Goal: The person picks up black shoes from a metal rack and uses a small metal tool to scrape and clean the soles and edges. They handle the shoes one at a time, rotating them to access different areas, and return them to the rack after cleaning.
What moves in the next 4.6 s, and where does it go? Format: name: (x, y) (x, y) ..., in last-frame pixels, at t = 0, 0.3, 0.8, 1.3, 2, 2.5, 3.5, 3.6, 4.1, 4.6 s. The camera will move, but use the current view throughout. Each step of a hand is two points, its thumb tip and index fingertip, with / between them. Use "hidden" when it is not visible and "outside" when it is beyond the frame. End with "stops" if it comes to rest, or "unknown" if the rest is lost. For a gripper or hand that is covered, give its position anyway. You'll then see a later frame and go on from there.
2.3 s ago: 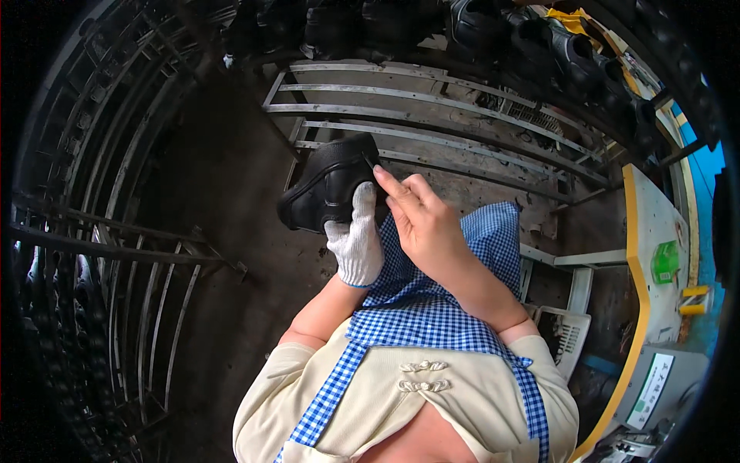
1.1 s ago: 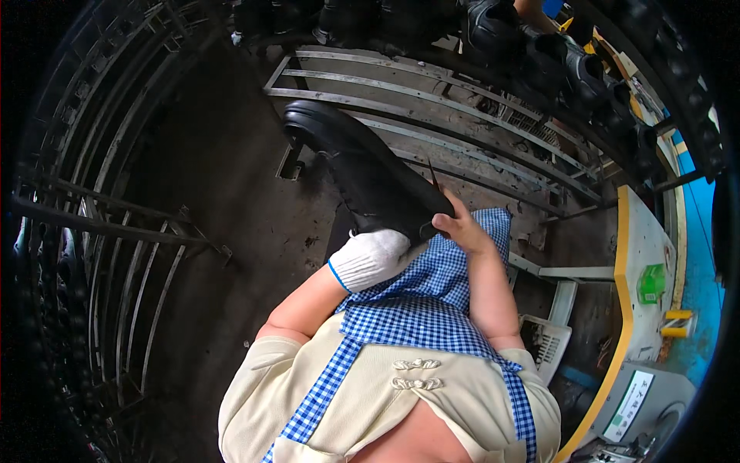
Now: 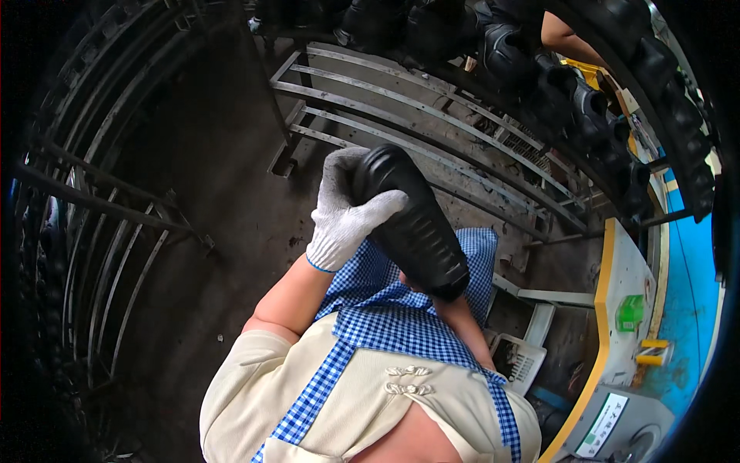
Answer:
black leather shoe: (414, 222) (405, 214) (403, 192) (392, 188) (402, 183) (394, 167) (390, 184) (382, 173) (411, 151) (328, 108)
small metal scraping tool: hidden hidden hidden hidden (397, 205) (394, 211) (452, 239) hidden hidden hidden
left hand: (400, 197)/(371, 159) (338, 158)/(350, 142) (337, 177)/(342, 156) (400, 246)/(389, 200) (409, 240)/(378, 182) (415, 228)/(382, 181) (380, 228)/(384, 184) (372, 228)/(386, 181) (352, 263)/(329, 169) (307, 236)/(299, 176)
right hand: (402, 274)/(404, 248) (403, 288)/(399, 278) (431, 243)/(394, 257) (412, 250)/(385, 269) (405, 216)/(405, 206) (403, 221)/(414, 212) (440, 237)/(435, 233) (420, 241)/(404, 239) (395, 248)/(401, 206) (352, 253)/(377, 179)

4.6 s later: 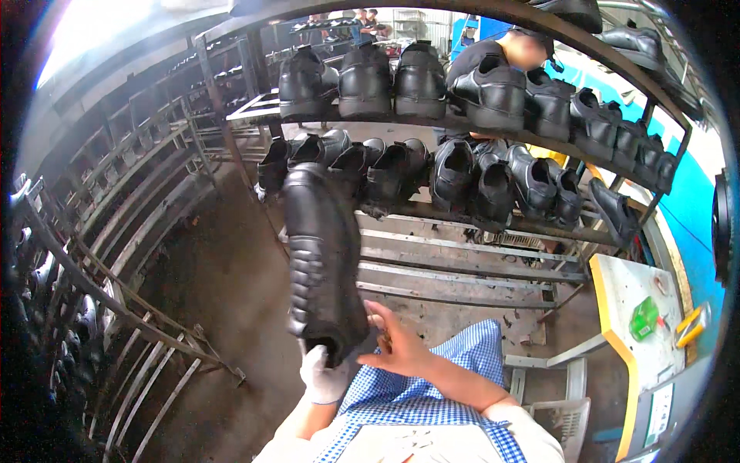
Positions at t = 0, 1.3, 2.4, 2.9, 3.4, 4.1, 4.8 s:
black leather shoe: (324, 260) (245, 93) hidden hidden hidden hidden hidden
black leather shoe: (613, 211) (613, 211) (613, 211) (613, 221) (506, 356) (422, 398) (413, 406)
small metal scraping tool: hidden (468, 332) hidden hidden hidden (472, 383) (456, 390)
left hand: (323, 349)/(313, 310) (250, 110)/(213, 105) (363, 333)/(363, 324) (389, 339)/(388, 331) (422, 362)/(429, 347) (426, 391)/(424, 355) (410, 391)/(411, 361)
right hand: (360, 360)/(369, 304) (452, 338)/(449, 330) (636, 231)/(637, 225) (615, 231)/(623, 228) (540, 374)/(545, 376) (447, 385)/(454, 380) (445, 396)/(449, 377)

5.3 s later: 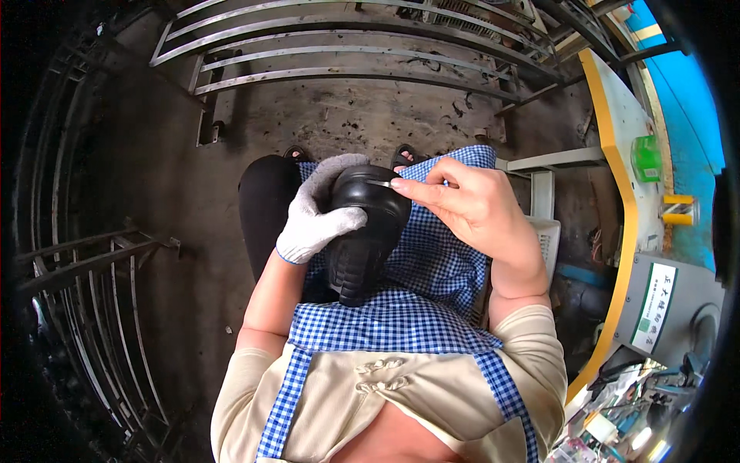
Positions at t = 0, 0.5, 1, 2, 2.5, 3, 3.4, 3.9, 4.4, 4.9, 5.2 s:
black leather shoe: (365, 229) (369, 256) (373, 257) (373, 255) (372, 253) (373, 253) (347, 237) (339, 194) (402, 167) (405, 147) (400, 169)
small metal scraping tool: (387, 184) (402, 213) (394, 213) (406, 212) (412, 210) (417, 208) (441, 194) (442, 209) (486, 152) (488, 108) (493, 114)
left hand: (367, 219)/(356, 158) (372, 246)/(358, 176) (373, 246)/(357, 177) (375, 242)/(364, 176) (378, 239)/(365, 174) (377, 238)/(366, 176) (334, 218)/(326, 155) (243, 144)/(280, 131) (332, 191)/(358, 198) (323, 192)/(351, 203) (309, 201)/(303, 169)
right hand: (422, 202)/(402, 185) (438, 228)/(418, 216) (423, 230)/(407, 215) (448, 228)/(425, 215) (446, 223)/(427, 214) (450, 222)/(433, 211) (432, 205)/(427, 177) (397, 273)/(423, 186) (431, 190)/(472, 136) (451, 149)/(465, 111) (465, 194)/(474, 122)

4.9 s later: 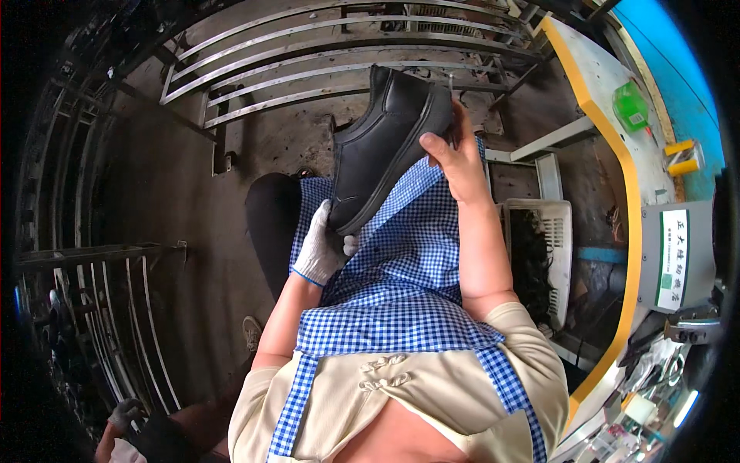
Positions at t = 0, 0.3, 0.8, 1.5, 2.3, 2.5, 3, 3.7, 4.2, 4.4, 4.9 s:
black leather shoe: (384, 145) (381, 164) (375, 172) (387, 160) (351, 198) (374, 230) (376, 181) (345, 184) (349, 182) (350, 182) (351, 175)
small metal scraping tool: (451, 93) (459, 98) (488, 110) (448, 84) (440, 118) (437, 129) (430, 156) (386, 176) (389, 178) (391, 186) (396, 180)
left hand: (324, 202)/(351, 209) (309, 208)/(302, 182) (297, 209)/(288, 172) (325, 218)/(364, 238) (352, 225)/(346, 195) (376, 270)/(381, 218) (366, 182)/(372, 185) (357, 191)/(363, 185) (358, 189)/(364, 186) (360, 194)/(362, 187) (368, 184)/(372, 182)
right hand: (422, 136)/(434, 102) (448, 178)/(445, 110) (456, 178)/(469, 117) (424, 98)/(432, 96) (372, 229)/(376, 167) (389, 256)/(387, 200) (441, 178)/(432, 156) (411, 197)/(392, 181) (413, 195)/(395, 181) (415, 201)/(396, 188) (417, 193)/(403, 182)

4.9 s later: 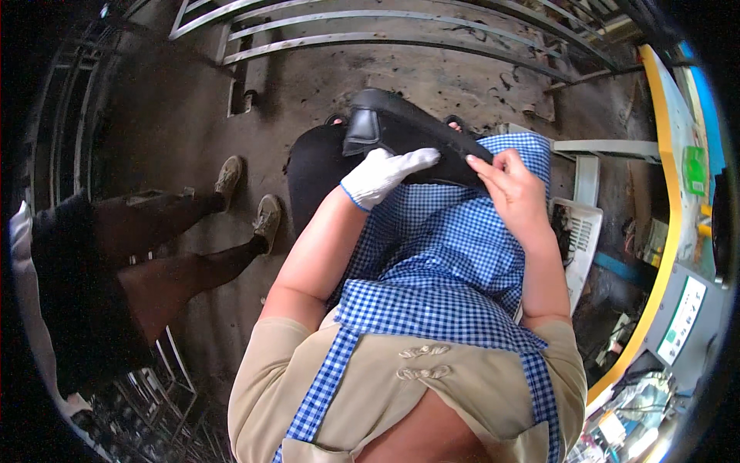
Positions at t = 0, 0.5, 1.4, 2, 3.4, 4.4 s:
right hand: (483, 177)/(472, 161) (488, 177)/(475, 159) (481, 176)/(465, 156) (488, 186)/(478, 170) (474, 169)/(466, 154) (469, 166)/(475, 150)

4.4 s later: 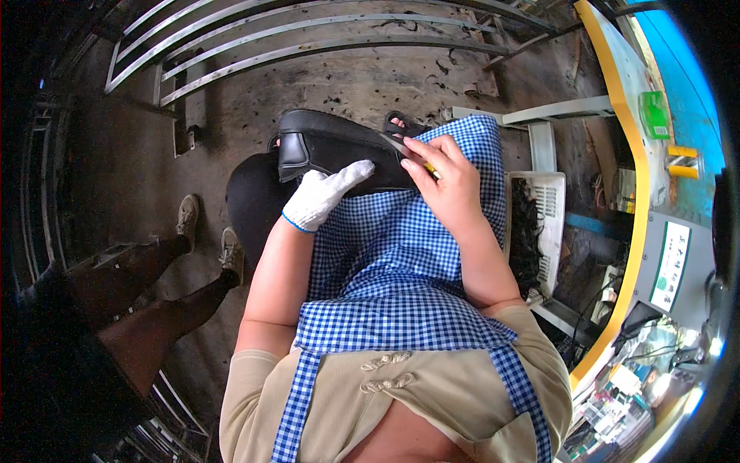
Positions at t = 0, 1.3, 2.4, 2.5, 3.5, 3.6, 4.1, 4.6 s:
black leather shoe: (347, 149) (380, 181) (347, 148) (347, 148) (340, 144) (339, 145) (345, 159) (366, 160)
small metal scraping tool: (408, 153) (413, 138) (394, 154) (393, 153) (378, 149) (376, 147) (381, 124) (439, 158)
left hand: (366, 170)/(367, 161) (336, 167)/(375, 158) (358, 165)/(362, 153) (358, 165)/(362, 153) (343, 157)/(351, 145) (342, 157)/(351, 142) (370, 172)/(365, 152) (353, 168)/(364, 147)
right hand: (406, 163)/(408, 145) (401, 202)/(408, 126) (415, 198)/(405, 165) (415, 198)/(405, 165) (399, 191)/(386, 157) (398, 190)/(384, 155) (393, 165)/(386, 128) (410, 161)/(431, 161)

